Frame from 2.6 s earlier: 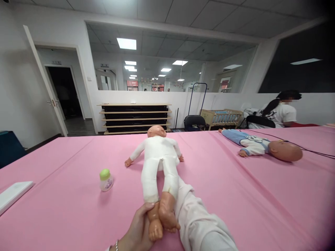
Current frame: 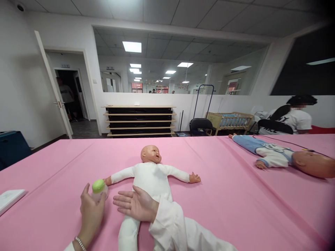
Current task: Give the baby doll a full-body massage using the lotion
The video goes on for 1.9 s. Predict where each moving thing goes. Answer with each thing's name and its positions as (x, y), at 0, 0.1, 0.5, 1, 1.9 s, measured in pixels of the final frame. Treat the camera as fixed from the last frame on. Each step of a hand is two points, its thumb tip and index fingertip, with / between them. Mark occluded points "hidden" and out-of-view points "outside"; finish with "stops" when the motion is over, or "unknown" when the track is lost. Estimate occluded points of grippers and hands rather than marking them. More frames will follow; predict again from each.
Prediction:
left hand: (105, 189)/(88, 183) (109, 195)/(94, 182) (152, 225)/(153, 192) (159, 200)/(163, 178) (146, 147)/(146, 146)

